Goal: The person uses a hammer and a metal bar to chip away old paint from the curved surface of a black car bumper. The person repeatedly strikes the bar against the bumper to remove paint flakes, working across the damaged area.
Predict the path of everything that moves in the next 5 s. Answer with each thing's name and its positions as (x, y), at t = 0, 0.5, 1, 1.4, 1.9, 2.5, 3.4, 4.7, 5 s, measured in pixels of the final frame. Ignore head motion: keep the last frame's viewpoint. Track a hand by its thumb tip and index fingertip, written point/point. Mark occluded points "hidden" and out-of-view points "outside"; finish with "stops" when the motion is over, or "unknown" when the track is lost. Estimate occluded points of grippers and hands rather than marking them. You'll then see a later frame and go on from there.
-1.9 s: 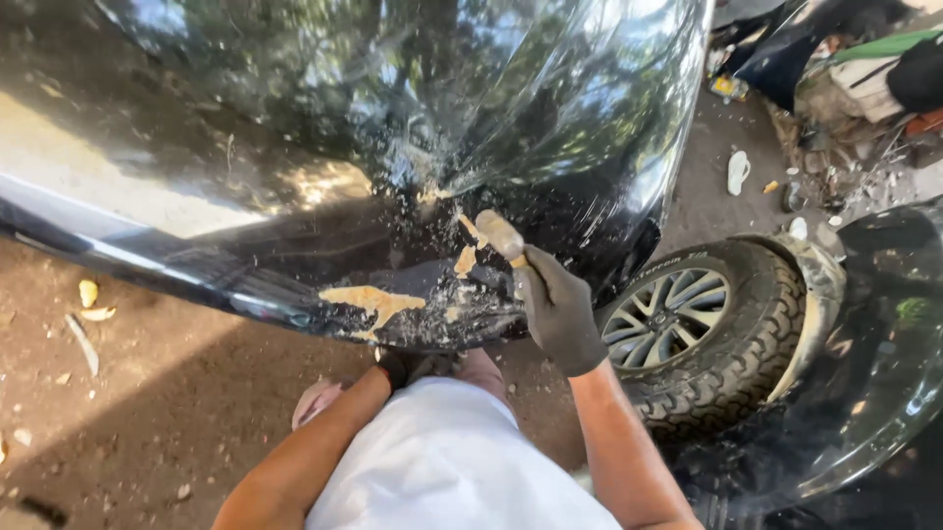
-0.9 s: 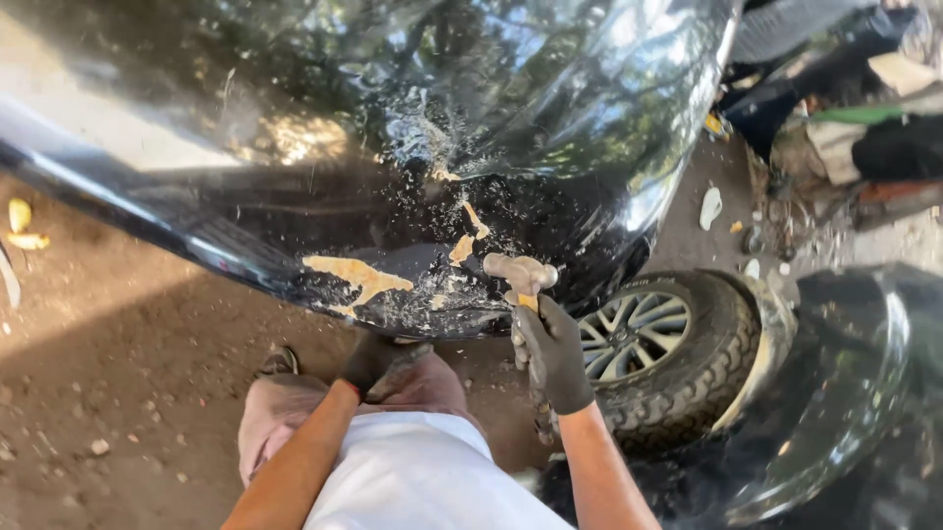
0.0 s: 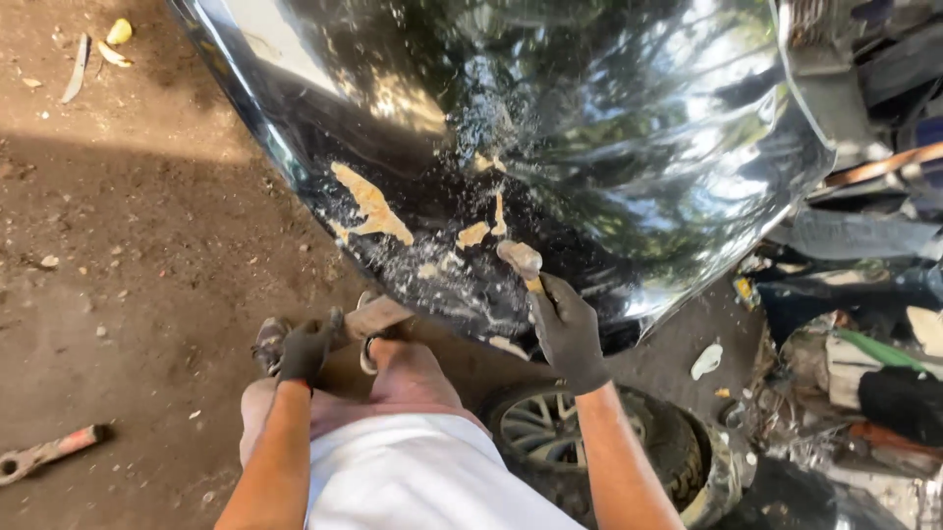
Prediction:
ball-peen hammer with yellow and black handle: (535, 287) (534, 268) (596, 247) (556, 242) (504, 249) (521, 221) (456, 402) (379, 475) (381, 460)
flat rusty metal bar: (361, 321) (392, 334) (343, 335) (320, 341) (318, 339) (321, 357) hidden (455, 416) (451, 408)
left hand: (342, 316)/(318, 319) (405, 342)/(382, 327) (396, 312)/(371, 280) (387, 306)/(375, 287) (389, 308)/(378, 295) (392, 315)/(376, 284) (415, 331)/(413, 312) (457, 355)/(471, 349) (447, 315)/(473, 323)
right hand: (535, 294)/(532, 278) (538, 273)/(530, 261) (596, 258)/(589, 234) (557, 250)/(560, 214) (516, 256)/(507, 236) (534, 226)/(525, 206) (444, 416)/(454, 392) (428, 458)/(419, 443) (432, 437)/(425, 427)

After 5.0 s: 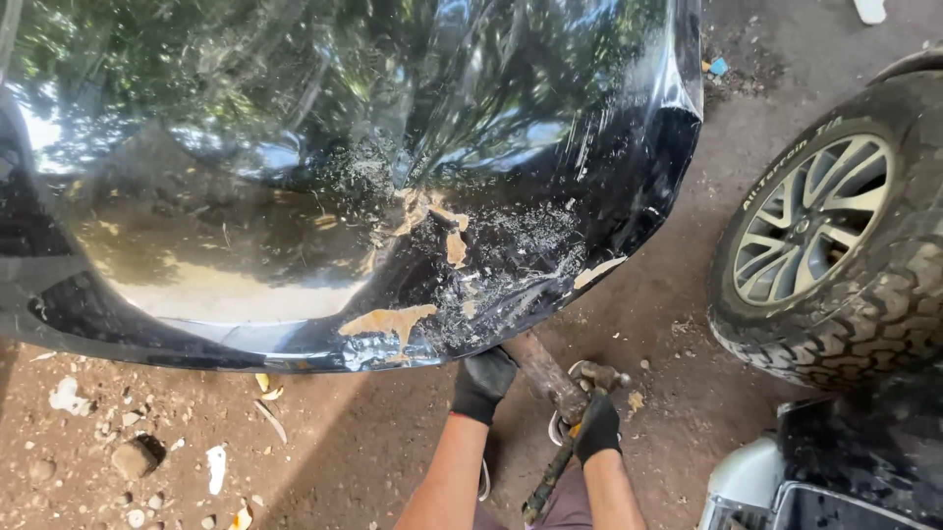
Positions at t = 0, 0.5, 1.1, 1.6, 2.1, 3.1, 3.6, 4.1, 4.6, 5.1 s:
ball-peen hammer with yellow and black handle: (573, 434) (573, 437) (576, 422) (575, 388) (566, 377) (628, 314) (377, 106) (337, 52) (340, 45) (335, 54)
flat rusty metal bar: (541, 368) (538, 363) (550, 354) (554, 330) (554, 313) (523, 330) (535, 337) (513, 337) (505, 347) (507, 348)
left hand: (468, 320)/(494, 303) (486, 312)/(522, 299) (501, 303)/(517, 293) (542, 297)/(538, 280) (523, 297)/(531, 292) (519, 359)/(544, 358) (534, 358)/(542, 356) (515, 350)/(507, 351) (488, 368)/(500, 354) (476, 360)/(485, 349)
right hand: (592, 386)/(580, 384) (588, 392)/(575, 385) (598, 376)/(586, 370) (599, 353)/(584, 347) (588, 332)/(577, 331) (610, 286)/(610, 296) (375, 109)/(356, 88) (335, 64)/(312, 43) (337, 59)/(315, 40) (328, 65)/(314, 44)

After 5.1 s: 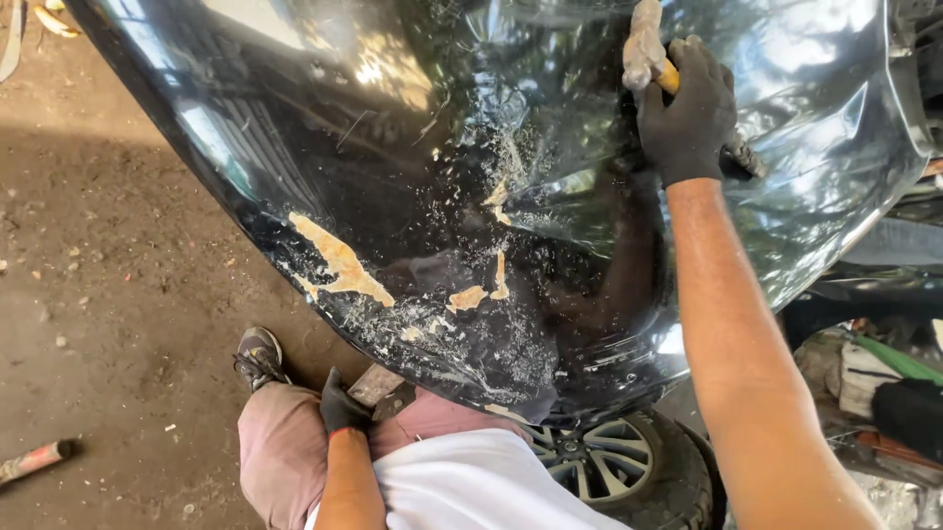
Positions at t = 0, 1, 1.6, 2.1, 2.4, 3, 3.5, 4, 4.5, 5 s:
ball-peen hammer with yellow and black handle: (672, 81) (539, 325) (527, 341) (525, 350) (532, 343) (522, 372) (549, 335) (548, 351) (607, 305) (615, 316)
flat rusty metal bar: (374, 387) (382, 370) (389, 368) (394, 362) (395, 365) (399, 366) (401, 368) (396, 369) (392, 375) (382, 373)
left hand: (335, 365)/(353, 364) (328, 364)/(341, 361) (333, 360)/(344, 361) (335, 358)/(346, 362) (335, 360)/(346, 359) (341, 361)/(352, 361) (359, 373)/(356, 362) (356, 376)/(348, 365) (338, 389)/(336, 382) (334, 394)/(326, 375)
right hand: (654, 74)/(677, 45) (531, 338)/(526, 301) (522, 351)/(517, 315) (524, 358)/(518, 328) (533, 353)/(527, 319) (518, 381)/(512, 342) (545, 342)/(545, 308) (544, 351)/(540, 315) (600, 305)/(595, 288) (603, 317)/(603, 286)

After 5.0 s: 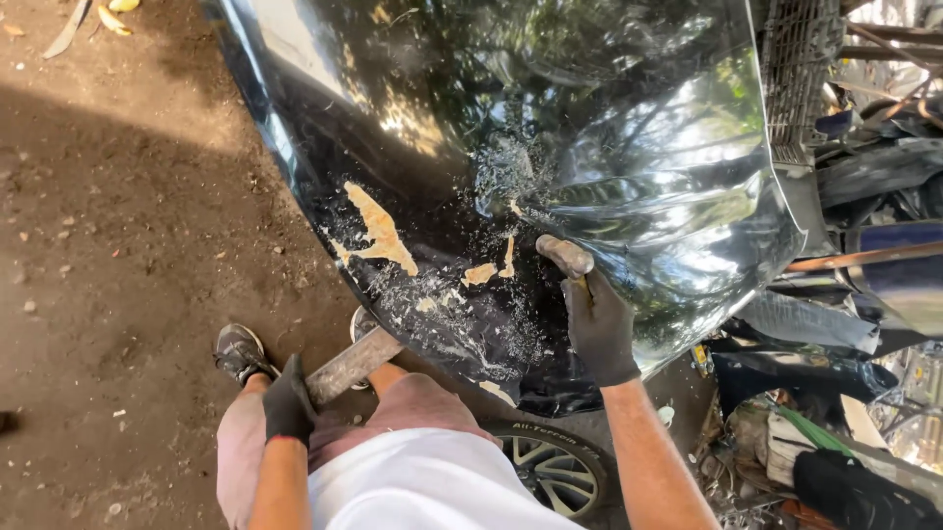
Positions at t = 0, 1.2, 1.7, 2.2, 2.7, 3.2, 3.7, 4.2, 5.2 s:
ball-peen hammer with yellow and black handle: (581, 283) (517, 290) (502, 306) (525, 310) (526, 314) (540, 303) (550, 286) (550, 295) (566, 263)
flat rusty metal bar: (354, 365) (364, 346) (361, 358) (361, 350) (357, 350) (356, 345) (356, 352) (357, 349) (344, 343)
left hand: (304, 379)/(298, 361) (327, 353)/(320, 336) (320, 347)/(323, 342) (320, 343)/(322, 344) (320, 351)/(314, 344) (318, 360)/(308, 338) (319, 354)/(308, 335) (312, 330)/(315, 326) (295, 328)/(309, 337)
right hand: (571, 281)/(572, 260) (514, 301)/(512, 277) (506, 317)/(499, 288) (525, 300)/(516, 278) (523, 303)/(517, 275) (530, 302)/(531, 277) (544, 284)/(544, 264) (543, 289)/(542, 266) (568, 268)/(566, 246)

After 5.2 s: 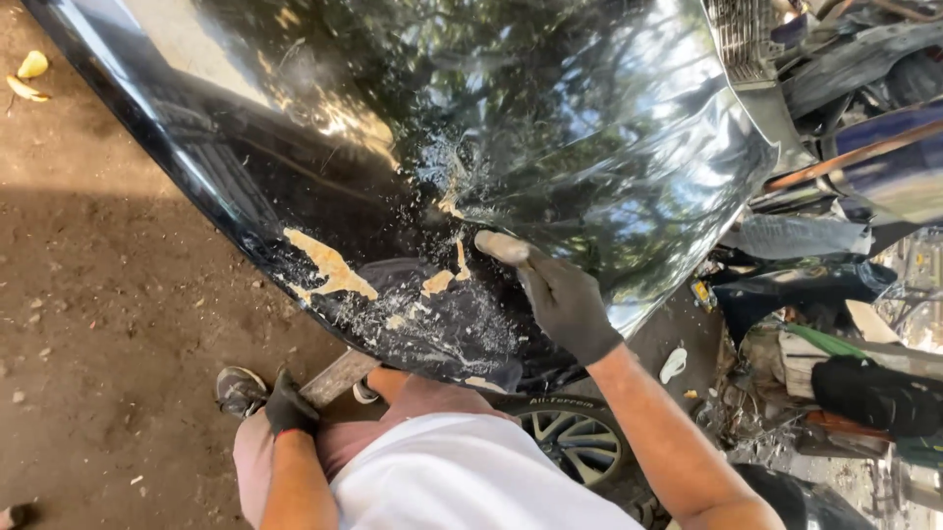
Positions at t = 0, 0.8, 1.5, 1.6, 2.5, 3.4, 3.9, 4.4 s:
ball-peen hammer with yellow and black handle: (529, 268) (517, 300) (513, 317) (513, 321) (502, 332) (501, 327) (482, 481) (412, 446)
flat rusty metal bar: (339, 377) (337, 387) (341, 400) (341, 401) (329, 385) (334, 386) (331, 399) (406, 410)
left hand: (287, 373)/(302, 378) (281, 392)/(282, 392) (279, 424)/(285, 421) (280, 424)/(286, 418) (283, 399)/(278, 375) (285, 397)/(277, 371) (298, 395)/(304, 419) (401, 380)/(408, 384)
right hand: (531, 274)/(526, 251) (515, 300)/(511, 275) (516, 323)/(509, 296) (516, 324)/(509, 299) (496, 330)/(490, 303) (493, 329)/(490, 324) (470, 505)/(483, 513) (407, 438)/(392, 448)

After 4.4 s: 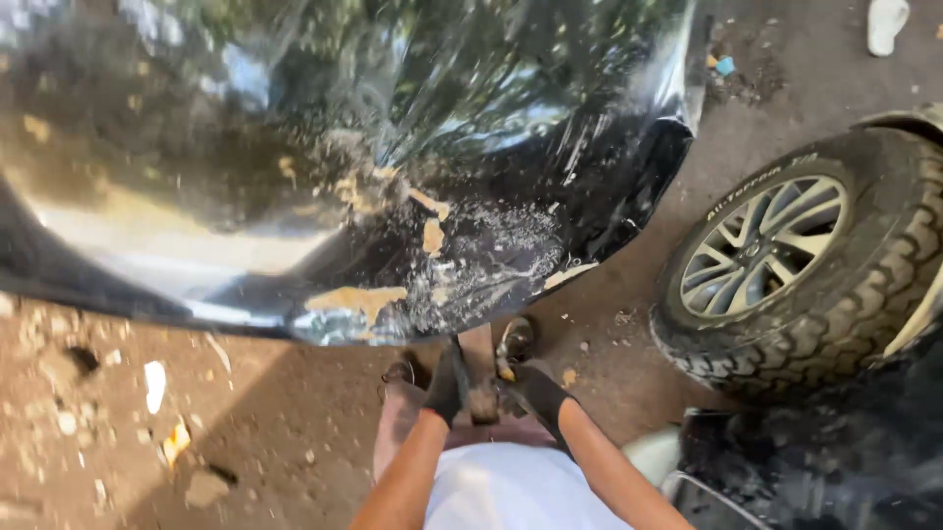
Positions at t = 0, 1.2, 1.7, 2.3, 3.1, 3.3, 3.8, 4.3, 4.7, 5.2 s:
ball-peen hammer with yellow and black handle: (508, 375) (461, 439) (409, 438) (421, 415) (429, 440) (432, 443) (424, 433) (430, 422) (434, 410) (432, 414)
flat rusty metal bar: (477, 361) (441, 385) (424, 384) (420, 369) (431, 388) (431, 381) stops
left hand: (452, 349)/(467, 341) (437, 340)/(444, 329) (436, 334)/(446, 324) (435, 329)/(435, 320) (444, 337)/(447, 337) (442, 344)/(447, 346) (438, 341)/(442, 340) (443, 341)/(437, 342) (434, 350)/(441, 339) (424, 345)/(427, 344)
right hand: (498, 375)/(497, 387) (466, 405)/(456, 407) (437, 417)/(430, 431) (436, 394)/(422, 390) (447, 422)/(430, 408) (455, 426)/(447, 434) (441, 420)/(429, 421) (443, 401)/(430, 407) (447, 393)/(444, 411) (447, 394)/(443, 417)

